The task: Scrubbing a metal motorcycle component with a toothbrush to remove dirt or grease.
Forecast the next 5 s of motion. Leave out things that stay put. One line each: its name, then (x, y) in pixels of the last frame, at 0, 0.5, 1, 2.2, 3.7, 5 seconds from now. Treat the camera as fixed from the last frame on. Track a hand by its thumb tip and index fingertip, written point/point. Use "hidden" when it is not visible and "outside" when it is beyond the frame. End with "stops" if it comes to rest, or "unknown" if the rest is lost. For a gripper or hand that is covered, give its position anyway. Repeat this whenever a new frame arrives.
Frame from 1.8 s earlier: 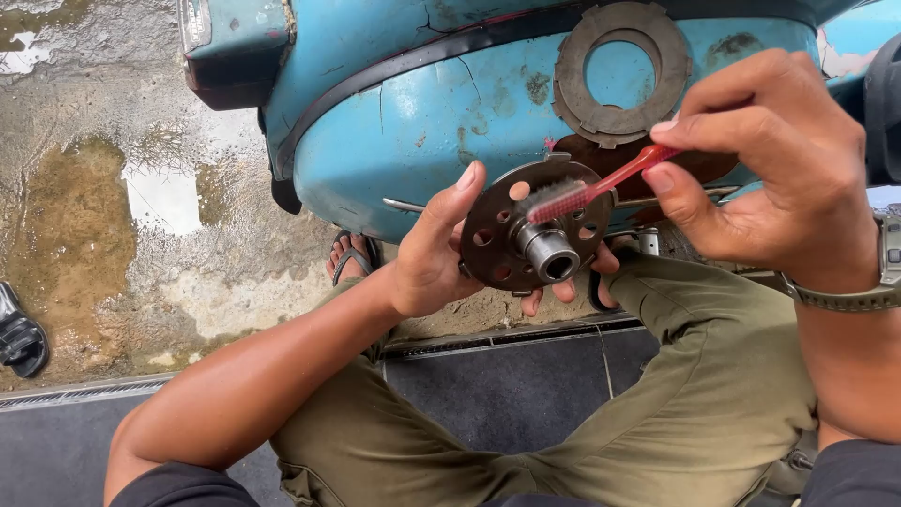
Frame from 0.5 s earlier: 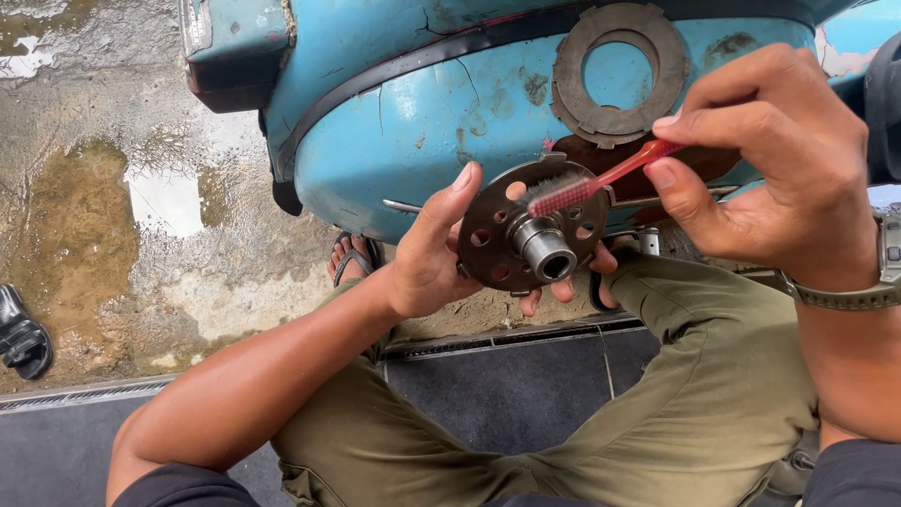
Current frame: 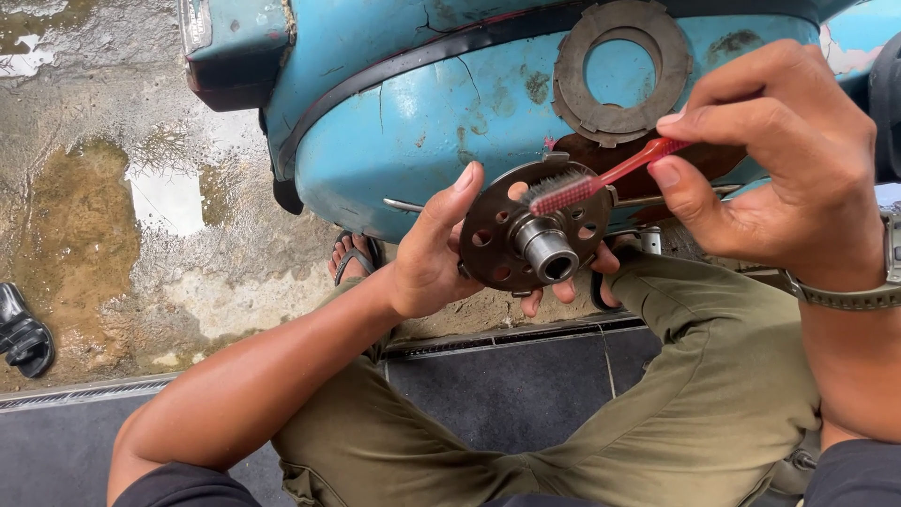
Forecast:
red toothbrush: (626, 166) (627, 165) (624, 164) (617, 181) (620, 171) (622, 170)
right hand: (661, 158)/(673, 125) (660, 156)/(675, 122) (662, 152)/(672, 122) (640, 172)/(651, 147) (652, 165)/(666, 134) (655, 165)/(669, 130)

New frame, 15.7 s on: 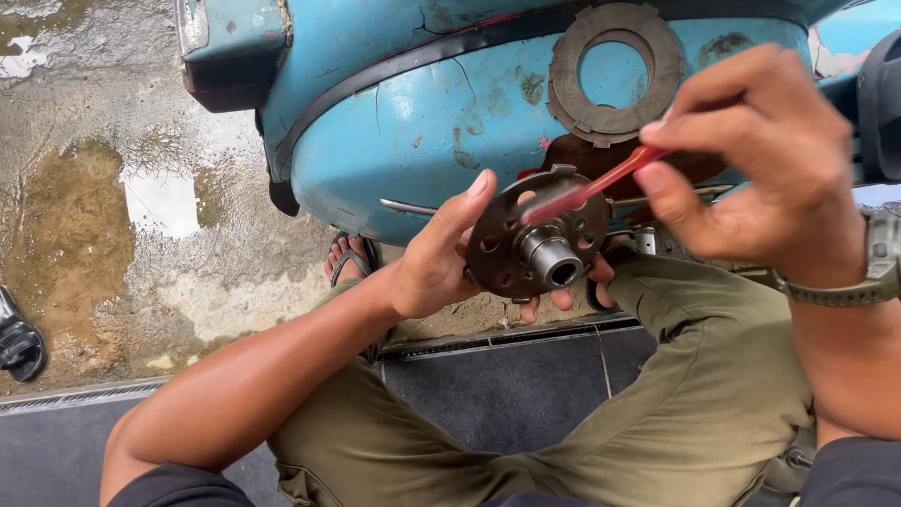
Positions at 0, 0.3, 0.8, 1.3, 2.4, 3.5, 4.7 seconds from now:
left hand: (493, 176)/(599, 213) (495, 176)/(602, 218) (497, 178)/(604, 198) (508, 178)/(606, 228) (507, 174)/(609, 202) stops
right hand: (646, 161)/(654, 134) (649, 161)/(656, 133) (627, 179)/(634, 154) (648, 161)/(658, 134) (651, 159)/(663, 128) (637, 178)/(639, 152) (640, 175)/(644, 149)

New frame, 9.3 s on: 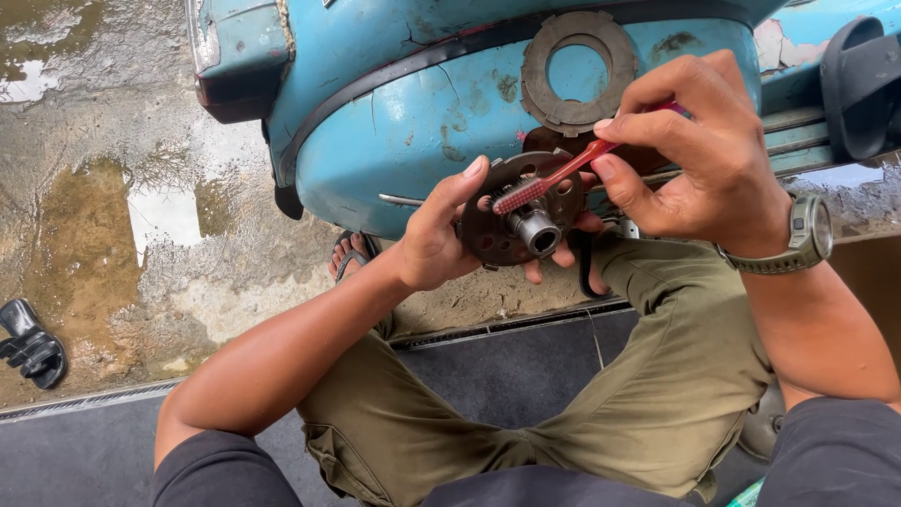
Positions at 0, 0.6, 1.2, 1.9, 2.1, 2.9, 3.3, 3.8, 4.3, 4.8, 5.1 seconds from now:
red toothbrush: (584, 158) (581, 163) (579, 164) (590, 148) (586, 157) (583, 164) (588, 158) (587, 163) (603, 141) (597, 152) (593, 158)
right hand: (602, 154)/(606, 133) (600, 161)/(604, 140) (595, 160)/(602, 139) (610, 143)/(619, 117) (605, 149)/(610, 127) (603, 157)/(608, 135) (609, 150)/(615, 126) (611, 157)/(616, 132) (629, 135)/(639, 107) (620, 146)/(629, 119) (616, 150)/(625, 124)

